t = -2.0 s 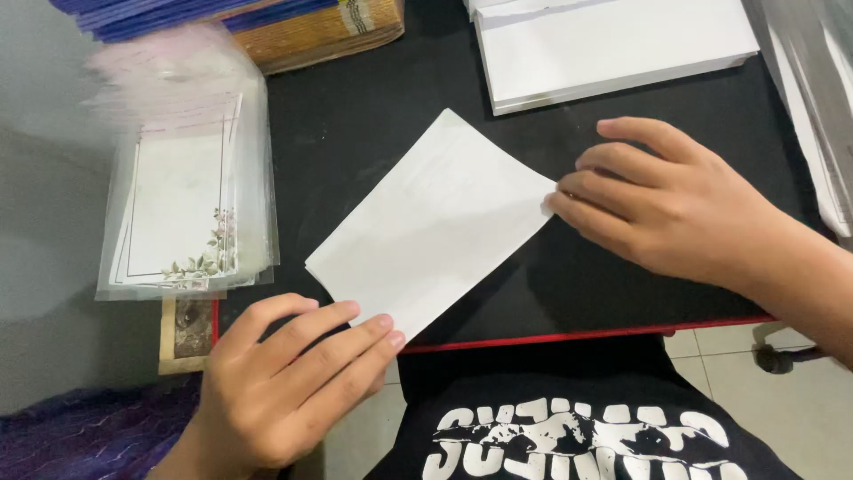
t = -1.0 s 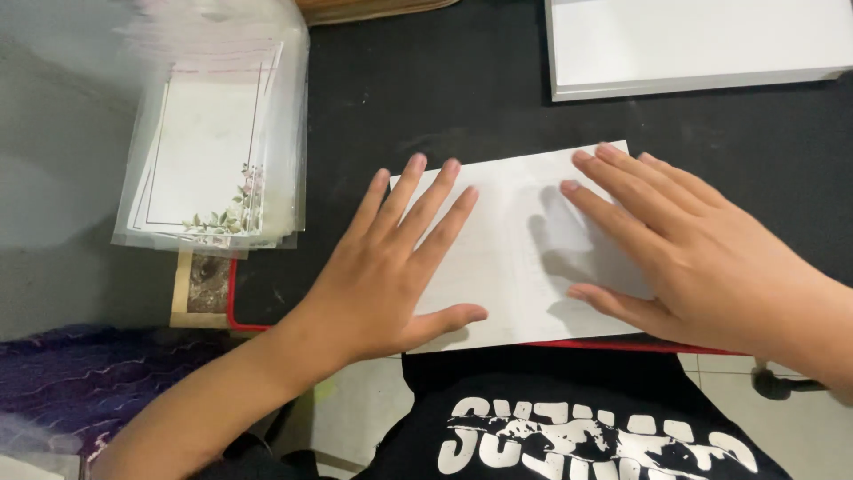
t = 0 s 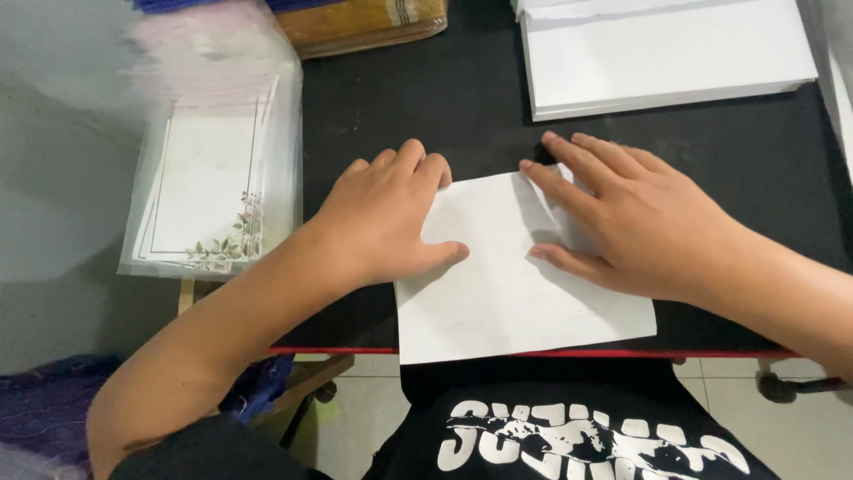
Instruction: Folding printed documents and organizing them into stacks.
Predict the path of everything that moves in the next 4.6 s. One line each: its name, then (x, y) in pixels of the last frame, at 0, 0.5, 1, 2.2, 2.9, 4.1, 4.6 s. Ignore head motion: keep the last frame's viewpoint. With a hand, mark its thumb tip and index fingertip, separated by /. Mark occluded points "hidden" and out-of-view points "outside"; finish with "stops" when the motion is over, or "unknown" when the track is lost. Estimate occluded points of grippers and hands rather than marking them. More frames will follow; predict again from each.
small white sheet with two printed slips: (517, 261) (527, 261) (529, 242) (529, 235) (525, 224) (516, 204) (518, 207)
left hand: (465, 255)/(439, 191) (467, 254)/(466, 170) (463, 188)/(458, 181) (503, 329)/(540, 248) (468, 253)/(527, 228) (502, 305)/(509, 189) (505, 309)/(525, 201)
right hand: (535, 259)/(522, 163) (546, 208)/(548, 170) (574, 186)/(580, 169) (580, 336)/(555, 268) (627, 285)/(551, 235) (600, 299)/(560, 203) (589, 286)/(573, 236)

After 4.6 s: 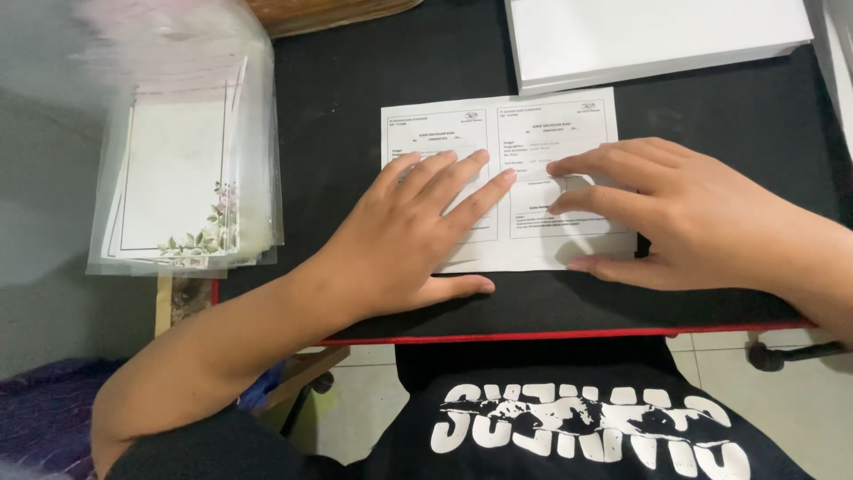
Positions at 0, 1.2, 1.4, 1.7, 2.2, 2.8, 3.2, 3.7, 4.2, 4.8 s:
left hand: (493, 291)/(509, 177) (487, 253)/(506, 171) (485, 257)/(501, 172) (484, 258)/(501, 172) (486, 262)/(502, 174) (492, 257)/(469, 288) (510, 256)/(484, 271) (512, 266)/(521, 176) (426, 265)/(418, 181) (421, 261)/(422, 180)
right hand: (578, 264)/(560, 212) (575, 273)/(534, 260) (575, 273)/(534, 262) (576, 272)/(535, 263) (577, 271)/(539, 262) (575, 275)/(532, 251) (541, 298)/(526, 193) (547, 301)/(533, 194) (584, 276)/(577, 171) (597, 261)/(575, 169)

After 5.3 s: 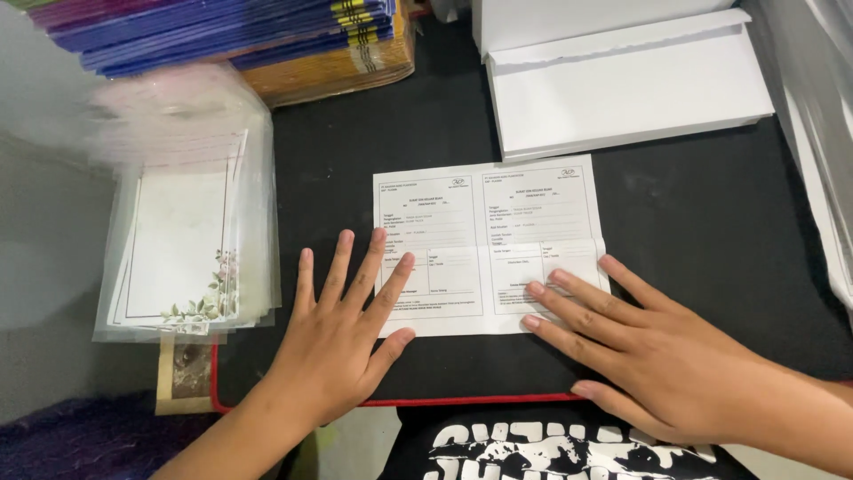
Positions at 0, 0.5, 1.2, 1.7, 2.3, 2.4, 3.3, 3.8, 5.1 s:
small white sheet with two printed slips: (486, 244) (485, 242) (488, 245) (525, 326) (499, 280) (495, 279) (497, 238) stops
left hand: (413, 334)/(412, 256) (404, 327)/(415, 312) (438, 323)/(442, 313) (356, 262)/(378, 245) (445, 381)/(470, 294) (447, 370)/(447, 322) (400, 272)/(386, 197) (395, 278)/(403, 248) (397, 265)/(395, 242)
right hand: (573, 391)/(525, 320) (598, 343)/(570, 301) (560, 350)/(538, 277) (615, 219)/(610, 144) (564, 308)/(557, 248) (567, 390)/(542, 293) (583, 231)/(580, 183) (578, 231)/(577, 201) (599, 233)/(585, 195)

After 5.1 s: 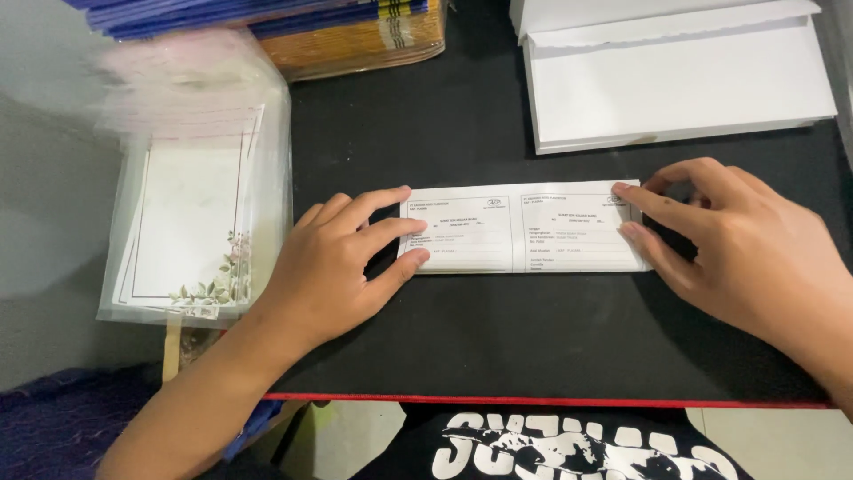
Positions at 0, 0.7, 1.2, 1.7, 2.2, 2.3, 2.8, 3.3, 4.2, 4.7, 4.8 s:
small white sheet with two printed slips: (520, 229) (512, 232) (511, 231) (513, 226) (518, 321) (518, 319) (479, 301) (515, 285) (500, 270) (315, 205) (212, 207)
left hand: (422, 253)/(419, 228) (424, 270)/(417, 231) (431, 258)/(431, 268) (445, 249)/(425, 266) (400, 323)/(393, 310) (397, 319)/(388, 309) (330, 313)/(333, 310) (363, 288)/(364, 287) (481, 235)/(472, 235) (262, 200)/(286, 197) (138, 216)/(145, 198)
right hand: (636, 231)/(623, 190) (577, 290)/(505, 259) (565, 285)/(505, 258) (552, 257)/(543, 245) (599, 294)/(596, 281) (604, 289)/(598, 281) (615, 261)/(609, 259) (664, 234)/(649, 230) (643, 224)/(623, 208) (608, 318)/(581, 250) (606, 317)/(580, 253)

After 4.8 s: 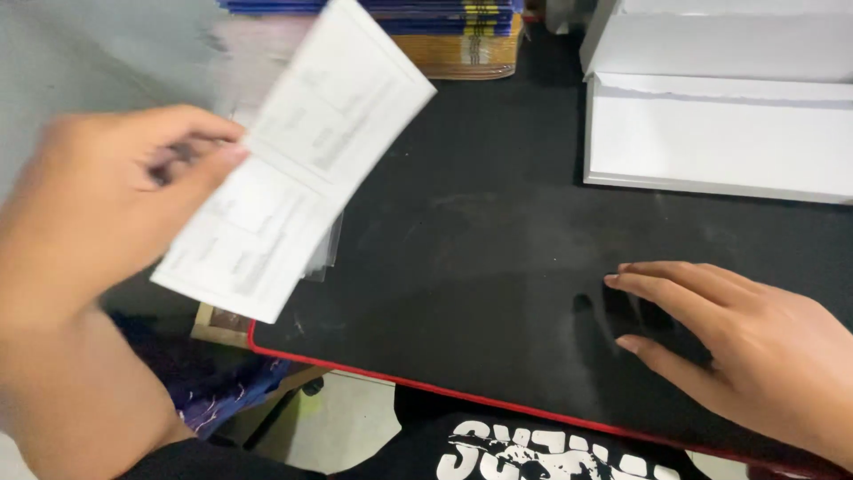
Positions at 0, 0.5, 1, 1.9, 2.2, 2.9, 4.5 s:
small white sheet with two printed slips: (293, 167) (147, 259) (313, 285) (473, 130) (493, 41) (478, 120) (470, 111)
left hand: (233, 160)/(240, 147) (90, 248)/(108, 211) (297, 249)/(314, 238) (461, 128)/(463, 96) (448, 63)/(462, 54) (510, 155)/(515, 90) outside
right hand: (628, 342)/(613, 278) (623, 334)/(609, 274) (609, 325)/(597, 265) (610, 326)/(597, 270) (610, 329)/(596, 270) (609, 331)/(600, 271) outside

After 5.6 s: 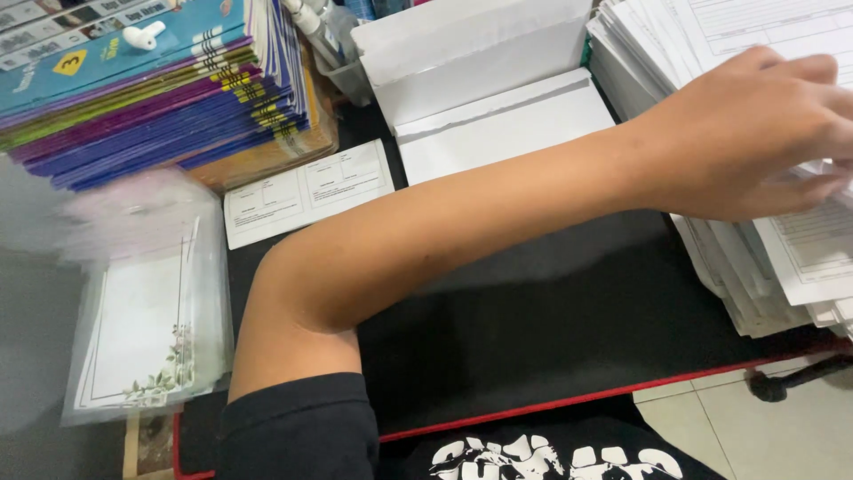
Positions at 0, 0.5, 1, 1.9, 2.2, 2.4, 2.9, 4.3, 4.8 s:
long white sheet with three voucher forms: (793, 67) (787, 69) (556, 224) (468, 304) (471, 306) (470, 307) (468, 304) (466, 317) (469, 331)
left hand: (846, 179)/(814, 180) (825, 163)/(815, 162) (446, 317)/(447, 314) (381, 376)/(383, 343) (389, 366)/(399, 299) (386, 357)/(402, 299) (373, 340)/(399, 299) (361, 342)/(393, 316) (364, 351)/(390, 335)

